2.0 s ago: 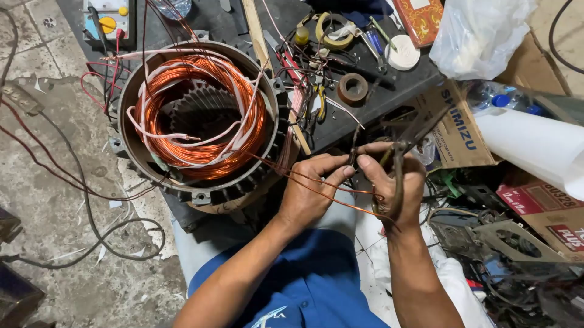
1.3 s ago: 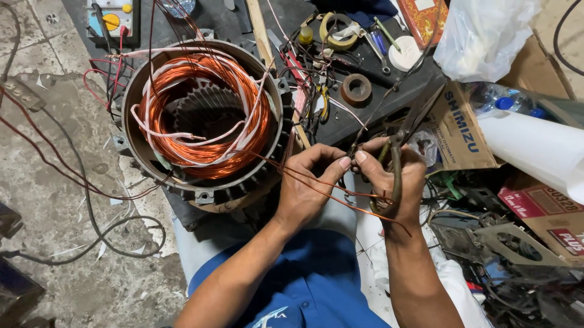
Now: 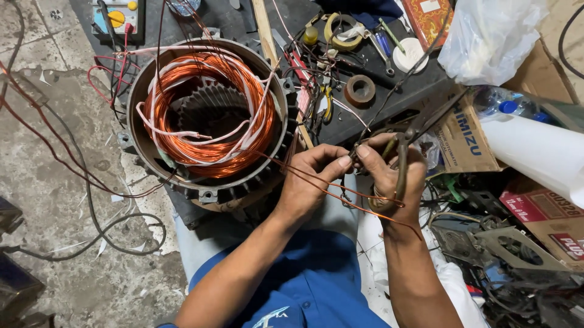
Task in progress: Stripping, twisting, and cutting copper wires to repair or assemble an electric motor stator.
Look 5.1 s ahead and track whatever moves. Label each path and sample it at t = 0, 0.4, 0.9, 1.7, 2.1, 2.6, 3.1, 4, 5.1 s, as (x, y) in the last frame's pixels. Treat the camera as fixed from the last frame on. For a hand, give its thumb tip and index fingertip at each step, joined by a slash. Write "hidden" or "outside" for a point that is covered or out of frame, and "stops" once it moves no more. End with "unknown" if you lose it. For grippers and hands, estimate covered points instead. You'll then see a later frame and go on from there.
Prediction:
large metal scissors: (409, 136) (391, 148) (407, 145) (419, 165) (429, 142) (383, 129) (371, 175) (368, 175) (364, 173)
dark sleeved wire: (360, 138) (364, 133) (331, 118) (345, 126) (385, 143) (364, 164) (332, 131) (334, 138) (330, 135)
left hand: (353, 160)/(354, 156) (357, 154)/(355, 126) (349, 137)/(355, 129) (356, 143)/(360, 137) (371, 170)/(373, 159) (365, 180)/(365, 166) (343, 152)/(345, 145) stops
right hand: (357, 148)/(367, 140) (349, 152)/(365, 150) (365, 142)/(371, 145) (375, 160)/(379, 155) (383, 140)/(391, 137) (352, 143)/(359, 139) (370, 187)/(379, 186) (360, 185)/(383, 189) (353, 179)/(377, 183)

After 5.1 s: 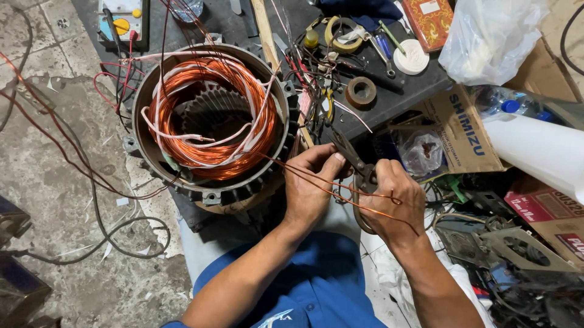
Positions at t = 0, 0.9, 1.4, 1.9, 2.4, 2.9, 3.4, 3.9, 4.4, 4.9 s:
large metal scissors: (365, 173) (361, 171) (358, 172) (359, 172) (360, 173) (368, 170) (398, 135) (389, 139) (390, 152) (407, 145)
dark sleeved wire: (330, 137) (327, 128) (324, 130) (323, 130) (325, 132) (332, 136) (367, 141) (368, 139) (368, 141) (376, 141)
left hand: (344, 154)/(345, 149) (338, 147)/(341, 143) (335, 149)/(336, 145) (333, 147)/(333, 142) (336, 151)/(338, 148) (336, 151)/(337, 145) (355, 175)/(362, 169) (354, 168)/(356, 164) (354, 169)/(355, 168) (351, 172)/(356, 172)
right hand: (354, 180)/(378, 184) (346, 179)/(372, 184) (347, 180)/(371, 187) (349, 179)/(372, 186) (349, 182)/(372, 188) (357, 173)/(364, 185) (359, 150)/(367, 144) (354, 151)/(358, 153) (357, 154)/(358, 155) (359, 157)/(357, 154)

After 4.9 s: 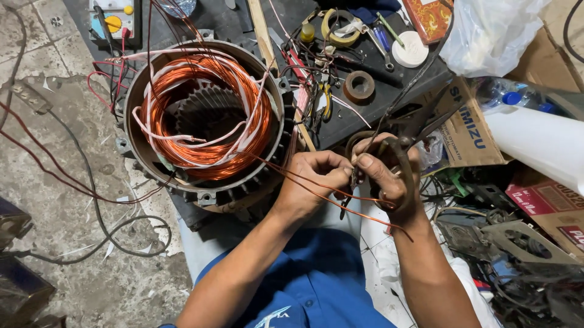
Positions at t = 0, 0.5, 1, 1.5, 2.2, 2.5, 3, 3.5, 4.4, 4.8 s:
large metal scissors: (405, 142) (418, 133) (399, 150) (440, 139) (408, 134) (405, 133) (406, 132) (401, 138) (389, 146) (391, 150)
dark sleeved wire: (373, 138) (384, 138) (383, 138) (388, 143) (367, 131) (368, 133) (373, 136) (376, 132) (334, 121) (318, 133)
left hand: (349, 170)/(354, 169) (353, 161)/(360, 153) (347, 161)/(349, 163) (334, 154)/(345, 147) (358, 161)/(360, 151) (355, 161)/(357, 152) (352, 161)/(358, 157) (352, 153)/(357, 146) (346, 139)/(351, 139) (347, 145)/(353, 142)
right hand: (356, 155)/(354, 152) (374, 142)/(372, 138) (357, 151)/(356, 150) (390, 140)/(396, 133) (362, 147)/(369, 136) (361, 147)/(368, 138) (362, 148)/(369, 140) (364, 147)/(372, 142) (351, 150)/(356, 144) (358, 144)/(366, 148)

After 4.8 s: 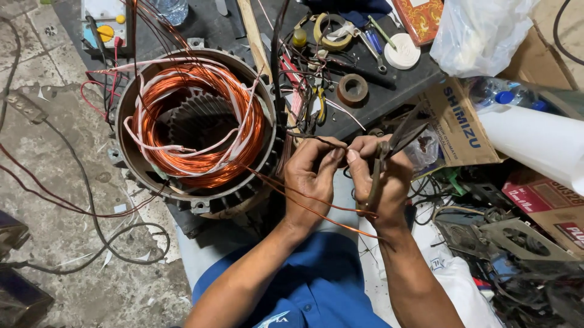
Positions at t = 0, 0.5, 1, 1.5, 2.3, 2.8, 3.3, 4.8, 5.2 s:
large metal scissors: (383, 153) (392, 154) (450, 141) (422, 162) (398, 153) (403, 139) (413, 142) (364, 172) (357, 176)
dark sleeved wire: (310, 138) (295, 158) (318, 140) (357, 152) (404, 150) (349, 133) (370, 135) (323, 133) (322, 130)
left hand: (339, 149)/(345, 146) (344, 155)/(348, 152) (342, 147)/(346, 151) (361, 140)/(359, 145) (362, 153)/(363, 149) (351, 146)/(357, 144) (359, 165)/(358, 162) (332, 150)/(333, 140) (331, 149)/(329, 140)
right hand: (351, 147)/(358, 152) (362, 144)/(368, 153) (401, 136)/(410, 137) (371, 165)/(386, 153) (366, 160)/(374, 155) (355, 161)/(371, 159) (362, 151)/(372, 149) (345, 183)/(356, 176) (342, 184)/(363, 188)

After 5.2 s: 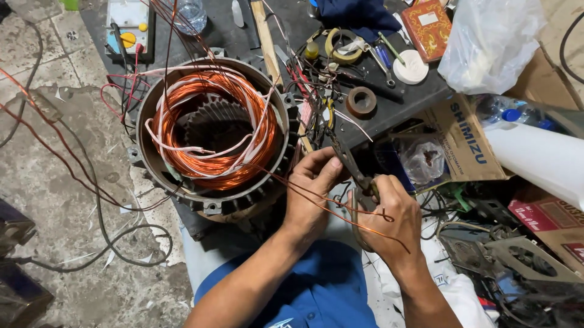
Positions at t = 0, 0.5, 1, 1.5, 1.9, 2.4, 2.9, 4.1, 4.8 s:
large metal scissors: (365, 185) (361, 185) (372, 177) (415, 149) (403, 156) (414, 150) (395, 165) (393, 159) (386, 159)
dark sleeved wire: (332, 138) (328, 140) (339, 145) (388, 153) (384, 155) (386, 157) (357, 151) (370, 148) (373, 148)
left hand: (341, 158)/(339, 149) (338, 159)/(337, 151) (341, 162)/(341, 153) (371, 187)/(371, 174) (362, 186)/(365, 187) (370, 189)/(374, 185) (351, 171)/(351, 162) (356, 175)/(354, 167) (352, 174)/(352, 176)
right hand: (349, 192)/(370, 196) (349, 195)/(371, 201) (354, 186)/(361, 190) (373, 163)/(383, 152) (365, 172)/(371, 166) (370, 170)/(372, 160) (368, 173)/(373, 167) (360, 166)/(371, 155) (359, 173)/(365, 162)

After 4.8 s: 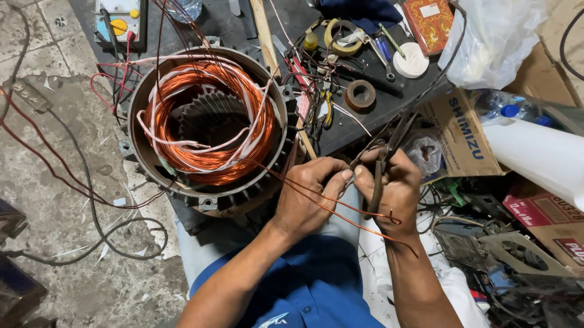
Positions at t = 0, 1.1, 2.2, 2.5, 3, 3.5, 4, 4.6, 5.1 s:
large metal scissors: (385, 155) (399, 145) (385, 152) (386, 156) (405, 139) (408, 141) (416, 140) (410, 142) (395, 141)
dark sleeved wire: (372, 143) (360, 141) (378, 131) (391, 144) (323, 130) (314, 154) (298, 155) (305, 135) (418, 157)
left hand: (350, 170)/(351, 172) (347, 171)/(354, 166) (360, 159)/(362, 154) (362, 157)/(369, 154) (352, 146)/(358, 143) (359, 154)/(367, 151) (354, 153)/(360, 151) (356, 146)/(362, 142) (356, 167)/(371, 153)
right hand: (357, 169)/(364, 158) (361, 163)/(367, 156) (355, 172)/(367, 163) (355, 158)/(367, 156) (365, 154)/(372, 151) (366, 153)/(377, 148) (369, 147)/(385, 145) (360, 156)/(374, 145) (363, 155)/(379, 156)

